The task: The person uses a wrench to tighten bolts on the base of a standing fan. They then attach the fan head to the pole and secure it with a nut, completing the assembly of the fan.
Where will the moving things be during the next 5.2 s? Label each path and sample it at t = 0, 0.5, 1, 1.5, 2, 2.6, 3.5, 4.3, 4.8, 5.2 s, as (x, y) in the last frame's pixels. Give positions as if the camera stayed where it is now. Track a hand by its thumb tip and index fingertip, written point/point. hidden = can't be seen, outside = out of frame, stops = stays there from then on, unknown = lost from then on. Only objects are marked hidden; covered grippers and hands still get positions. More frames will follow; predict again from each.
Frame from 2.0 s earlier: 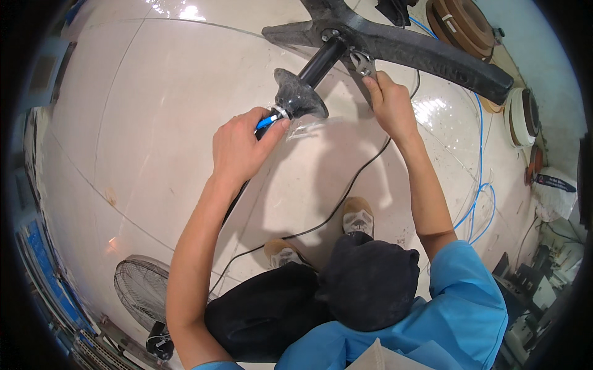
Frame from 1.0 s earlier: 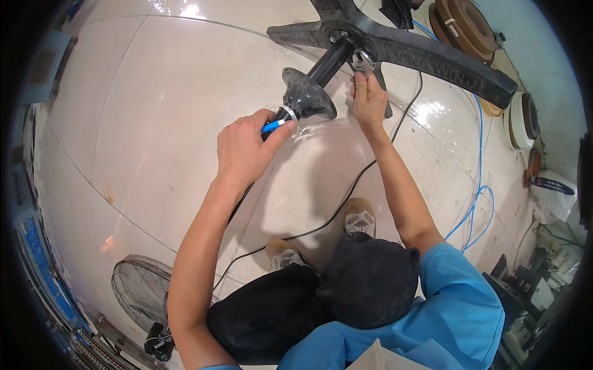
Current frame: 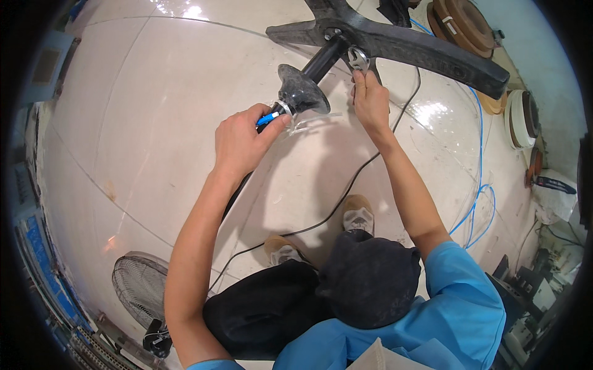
metal adjustable wrench: (359, 63) (355, 61) (368, 61) (369, 58) (363, 60) (364, 60) (358, 61) (369, 53) (366, 58) (357, 82)
right hand: (356, 73)/(356, 83) (347, 69)/(340, 75) (369, 70)/(380, 84) (369, 67)/(382, 82) (361, 70)/(363, 82) (362, 71)/(372, 84) (353, 74)/(351, 83) (371, 62)/(388, 80) (365, 69)/(374, 82) (352, 89)/(348, 102)

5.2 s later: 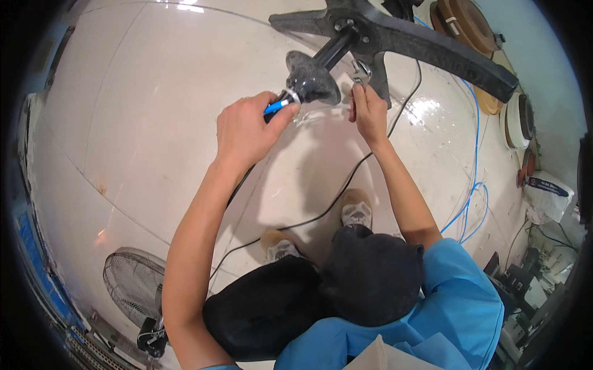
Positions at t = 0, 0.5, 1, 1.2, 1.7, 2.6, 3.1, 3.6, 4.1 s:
metal adjustable wrench: (361, 75) (378, 56) (378, 51) (377, 49) (376, 49) (372, 60) (379, 50) (384, 46) (386, 46)
blue and white pen: (273, 108) (273, 105) (273, 104) (274, 103) (273, 105) (275, 106) (280, 102) (286, 98) (285, 100)
right hand: (357, 82)/(352, 94) (379, 66)/(387, 82) (380, 59)/(388, 67) (378, 57)/(386, 66) (374, 57)/(384, 67) (371, 68)/(371, 74) (380, 57)/(389, 61) (384, 54)/(394, 60) (379, 54)/(395, 66)

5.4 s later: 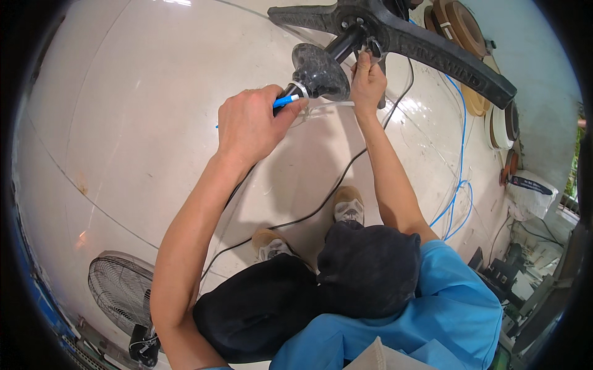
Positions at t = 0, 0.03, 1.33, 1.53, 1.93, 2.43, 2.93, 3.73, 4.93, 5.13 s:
metal adjustable wrench: (372, 49) (372, 48) (381, 45) (380, 43) (380, 45) (377, 46) (382, 59) (380, 48) stops
left hand: (301, 104)/(274, 115) (300, 104)/(273, 115) (304, 95)/(274, 107) (302, 96)/(276, 105) (301, 98)/(273, 111) (299, 101)/(278, 103) (302, 97)/(273, 109) unknown
right hand: (362, 53)/(353, 59) (361, 53)/(352, 59) (381, 51)/(388, 64) (379, 51)/(389, 63) (376, 51)/(385, 65) (372, 53)/(372, 58) (378, 65)/(386, 80) (378, 55)/(382, 67) (372, 53)/(375, 63) (372, 54)/(372, 59)

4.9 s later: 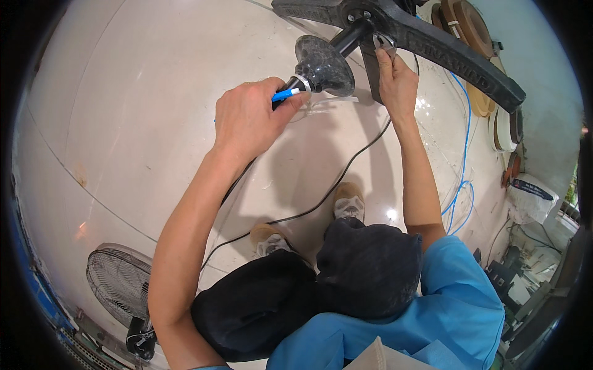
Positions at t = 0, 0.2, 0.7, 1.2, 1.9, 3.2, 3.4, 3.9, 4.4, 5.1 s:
metal adjustable wrench: (385, 45) (385, 45) (381, 43) (393, 44) (396, 41) (395, 36) (396, 33) (396, 41) (387, 45) (381, 46)
blue and white pen: (282, 95) (280, 98) (282, 95) (285, 91) (292, 86) (292, 84) (293, 81) (294, 84) (284, 89) (278, 97)
left hand: (302, 98)/(279, 101) (301, 99)/(279, 100) (302, 97)/(278, 100) (306, 93)/(274, 105) (309, 90)/(284, 100) (309, 90)/(280, 101) (310, 89)/(281, 98) (310, 90)/(281, 103) (305, 92)/(276, 104) (302, 98)/(278, 106)
right hand: (378, 51)/(381, 61) (378, 52)/(378, 58) (374, 52)/(373, 53) (388, 52)/(399, 67) (396, 49)/(407, 61) (396, 44)/(412, 56) (392, 37)/(419, 55) (392, 48)/(406, 63) (383, 53)/(384, 69) (373, 51)/(369, 58)

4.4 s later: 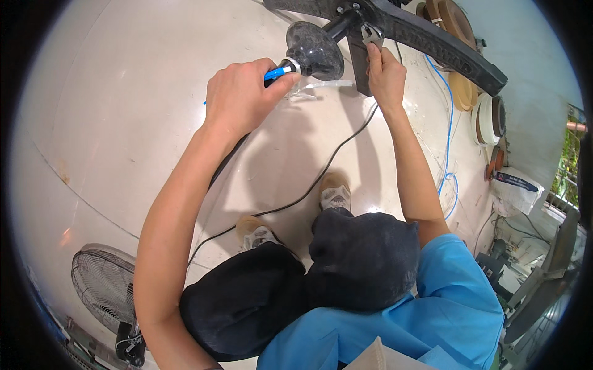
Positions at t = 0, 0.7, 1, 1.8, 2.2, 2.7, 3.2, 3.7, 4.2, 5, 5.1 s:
metal adjustable wrench: (372, 37) (367, 39) (367, 40) (356, 56) (341, 41) (335, 38) (321, 35) (326, 41) (329, 39) (327, 39) (325, 38)
black fan pole with cross base: (331, 32) (328, 35) (327, 37) (325, 37) (313, 38) (310, 40) (298, 44) (295, 43) (294, 43) (291, 46) (290, 46)
blue and white pen: (273, 74) (268, 82) (266, 84) (261, 80) (250, 80) (246, 82) (237, 87) (237, 84) (236, 84) (233, 89) (232, 90)
left hand: (295, 77)/(265, 90) (291, 82)/(267, 91) (290, 85)/(267, 87) (287, 79)/(264, 79) (279, 78)/(256, 78) (275, 81)/(253, 80) (268, 82)/(251, 82) (267, 80)/(249, 80) (267, 81)/(249, 80) (263, 84)/(248, 82) (263, 84)/(249, 81)
right hand: (369, 45)/(369, 60) (359, 43)/(354, 50) (357, 44)/(353, 46) (350, 60)/(342, 75) (337, 46)/(330, 56) (331, 42)/(324, 49) (311, 32)/(292, 33) (323, 48)/(315, 50) (323, 47)/(322, 50) (321, 44)/(318, 49) (318, 42)/(313, 48)

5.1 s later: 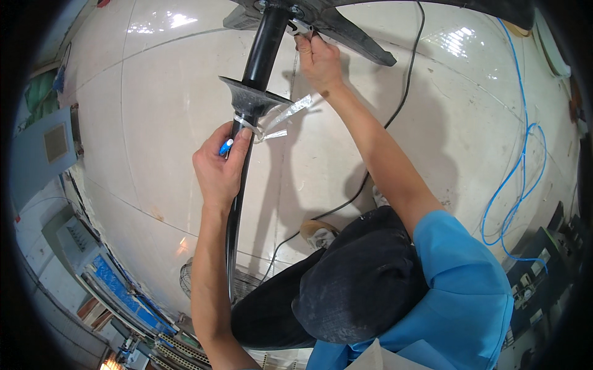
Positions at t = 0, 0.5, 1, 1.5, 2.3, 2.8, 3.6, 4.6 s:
metal adjustable wrench: (302, 29) (288, 33) (309, 37) hidden hidden hidden hidden hidden
blue and white pen: (225, 148) (223, 148) (224, 136) (225, 130) (225, 134) (226, 133) (225, 137) (225, 143)
left hand: (246, 130)/(240, 127) (243, 130)/(239, 129) (246, 122)/(238, 122) (250, 118)/(242, 121) (251, 122)/(243, 123) (252, 122)/(243, 122) (251, 123)/(241, 123) (248, 124)/(239, 124)
right hand: (295, 39)/(300, 44) (277, 43)/(267, 58) (302, 45)/(305, 57) (313, 32)/(317, 41) (313, 31)/(319, 31) (311, 29)/(326, 40) (305, 29)/(320, 39) (279, 26)/(267, 34)

